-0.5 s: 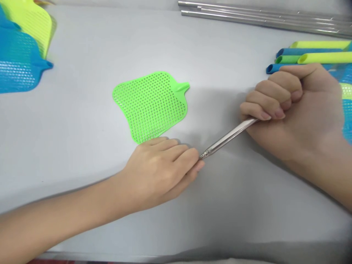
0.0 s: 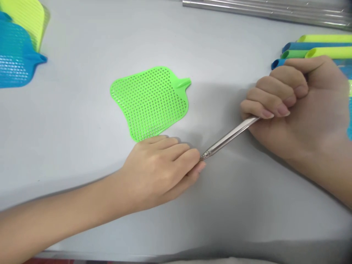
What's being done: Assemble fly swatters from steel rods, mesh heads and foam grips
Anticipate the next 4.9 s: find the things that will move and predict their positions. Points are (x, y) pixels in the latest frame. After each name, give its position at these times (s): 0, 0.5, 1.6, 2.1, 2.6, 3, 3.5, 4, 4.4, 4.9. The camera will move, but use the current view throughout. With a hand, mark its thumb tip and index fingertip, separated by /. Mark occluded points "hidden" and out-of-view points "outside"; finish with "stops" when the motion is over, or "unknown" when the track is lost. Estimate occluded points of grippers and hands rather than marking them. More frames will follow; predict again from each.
right hand: (284, 66)/(306, 93) (277, 64)/(298, 93) (281, 61)/(295, 91) (279, 62)/(294, 90) (280, 61)/(296, 88) (280, 61)/(295, 89) (279, 64)/(294, 90) (282, 64)/(295, 89) stops

